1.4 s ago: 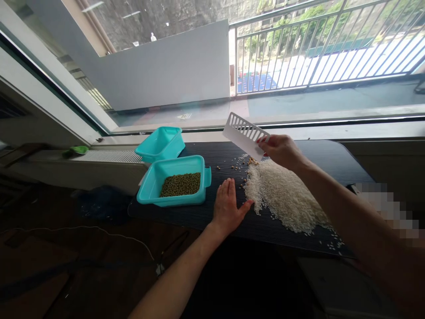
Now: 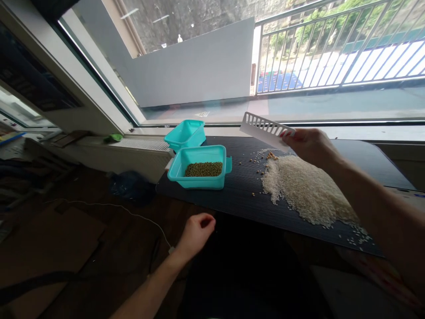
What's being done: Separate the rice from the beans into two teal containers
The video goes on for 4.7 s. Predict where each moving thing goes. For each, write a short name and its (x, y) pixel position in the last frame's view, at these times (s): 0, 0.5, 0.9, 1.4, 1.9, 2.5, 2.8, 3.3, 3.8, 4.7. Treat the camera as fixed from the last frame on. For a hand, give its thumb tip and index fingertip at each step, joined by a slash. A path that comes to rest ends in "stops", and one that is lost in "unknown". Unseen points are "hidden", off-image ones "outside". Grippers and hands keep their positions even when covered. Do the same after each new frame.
teal container of beans: (199, 167) (199, 167) (199, 167) (199, 169) (177, 258) (213, 238) (215, 238) (218, 237) (219, 239) (222, 245)
white slotted plastic scraper: (264, 131) (261, 132) (257, 130) (256, 128) (230, 146) (220, 135) (219, 155) (232, 160) (242, 181) (219, 211)
left hand: (212, 219)/(215, 222) (219, 226)/(223, 228) (202, 169)/(200, 171) (190, 180)/(198, 181) (169, 273)/(174, 278) (203, 246)/(209, 254) (205, 245)/(211, 253) (210, 243)/(216, 252) (211, 249)/(218, 257) (214, 251)/(222, 266)
right hand: (283, 137)/(286, 140) (278, 139)/(280, 144) (277, 138)/(277, 140) (275, 135)/(271, 135) (241, 127)/(238, 136) (220, 127)/(215, 125) (218, 145)/(213, 147) (233, 148)/(233, 152) (239, 172)/(247, 177) (229, 206)/(225, 210)

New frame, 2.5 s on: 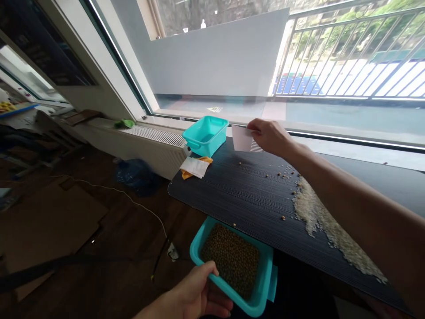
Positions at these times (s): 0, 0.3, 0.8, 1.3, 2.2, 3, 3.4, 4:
teal container of beans: (232, 263) (235, 264) (239, 264) (241, 268) (243, 276) hidden hidden (250, 269)
white slotted plastic scraper: (244, 139) (240, 161) (258, 171) (271, 202) (249, 234) (355, 154) (350, 150) (319, 146)
left hand: (218, 269)/(225, 281) (220, 268)/(228, 280) (227, 268)/(235, 281) (228, 276)/(238, 290) (233, 281)/(243, 303) unknown
right hand: (255, 133)/(248, 130) (254, 155)/(245, 156) (276, 164)/(273, 168) (294, 204)/(302, 211) (283, 254)/(274, 255) (367, 149)/(375, 144) (366, 144)/(366, 143) (330, 140)/(332, 140)

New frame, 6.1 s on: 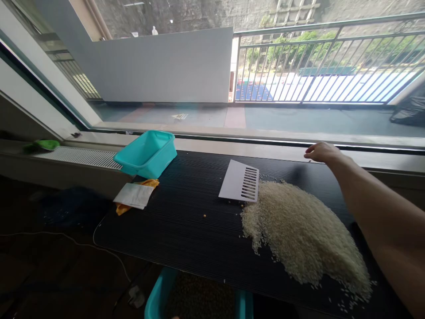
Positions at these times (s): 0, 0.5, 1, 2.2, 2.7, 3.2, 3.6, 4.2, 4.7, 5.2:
teal container of beans: hidden hidden (189, 307) (147, 309) outside outside outside outside outside (177, 316)
white slotted plastic scraper: (240, 182) (240, 182) (240, 182) (107, 266) outside (218, 229) (229, 168) (227, 172) (215, 189) (170, 227)
right hand: (302, 150)/(305, 148) (286, 150)/(290, 151) (223, 217)/(214, 198) (139, 253)/(134, 267) (227, 309)/outside (235, 233)/(237, 232) (231, 173)/(237, 168) (226, 172)/(234, 170) (221, 184)/(227, 188) (182, 224)/(191, 229)

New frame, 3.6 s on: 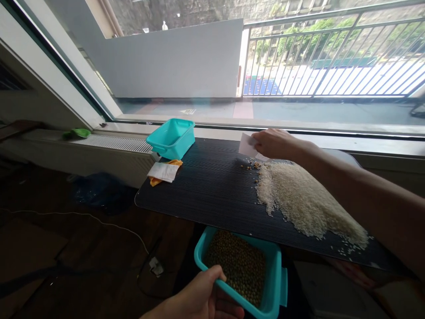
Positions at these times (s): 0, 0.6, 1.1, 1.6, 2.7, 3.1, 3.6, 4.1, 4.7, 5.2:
teal container of beans: (239, 269) (235, 267) (229, 262) (209, 256) (226, 272) (230, 272) (230, 269) (229, 268) (220, 261) (206, 254)
white slotted plastic scraper: (249, 146) (247, 149) (239, 160) (211, 180) (264, 149) (270, 142) (272, 147) (266, 143) (236, 146) (218, 153)
left hand: (224, 272)/(235, 291) (221, 265)/(227, 280) (216, 266)/(222, 275) (198, 265)/(204, 273) (212, 280)/(219, 293) (219, 275)/(230, 295) (218, 273)/(233, 295) (217, 269)/(232, 293) (208, 264)/(214, 278) (194, 262)/(199, 270)
right hand: (251, 150)/(255, 147) (246, 149)/(252, 149) (244, 156)/(248, 160) (217, 181)/(223, 186) (265, 149)/(271, 155) (273, 141)/(273, 144) (269, 143)/(273, 146) (265, 141)/(268, 142) (240, 145)/(242, 148) (221, 151)/(223, 156)

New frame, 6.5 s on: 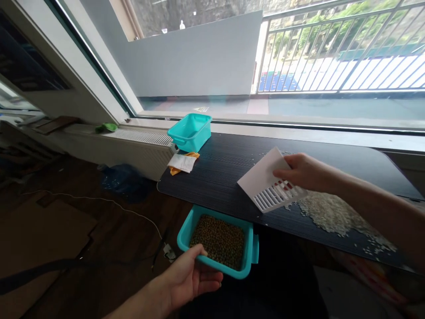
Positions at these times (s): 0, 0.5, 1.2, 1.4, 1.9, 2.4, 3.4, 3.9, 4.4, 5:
teal container of beans: (217, 241) (232, 246) (232, 244) (230, 243) (210, 231) (205, 228) (205, 234) (221, 241) stops
white slotted plastic scraper: (270, 182) (308, 137) (291, 138) (283, 139) (289, 142) (281, 142) (193, 193) (292, 153) (289, 157) (272, 156)
left hand: (209, 250)/(215, 259) (224, 249)/(230, 260) (222, 241)/(225, 253) (221, 242)/(222, 252) (205, 237)/(203, 242) (200, 237)/(202, 240) (201, 245)/(205, 250) (213, 248)/(216, 255) (217, 246)/(218, 252) (217, 248)/(222, 255)
right hand: (275, 175)/(275, 179) (312, 132)/(316, 135) (297, 134)/(298, 136) (290, 136)/(288, 138) (291, 139)/(295, 140) (284, 139)/(287, 142) (204, 201)/(206, 208) (297, 151)/(301, 158) (296, 154)/(297, 160) (279, 154)/(279, 160)

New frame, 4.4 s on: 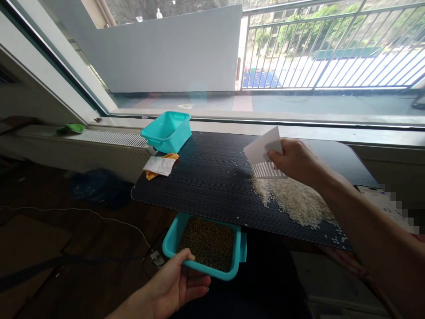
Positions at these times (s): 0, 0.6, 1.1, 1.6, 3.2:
teal container of beans: (204, 245) (203, 244) (204, 245) (204, 245) (144, 282)
white slotted plastic scraper: (265, 155) (248, 155) (246, 168) (224, 188) hidden
left hand: (197, 253)/(197, 258) (197, 255)/(202, 261) (196, 255)/(201, 262) (195, 256)/(201, 263) (135, 300)/(146, 308)
right hand: (270, 152)/(272, 158) (254, 153)/(256, 159) (252, 165)/(257, 172) (231, 183)/(245, 191) unknown

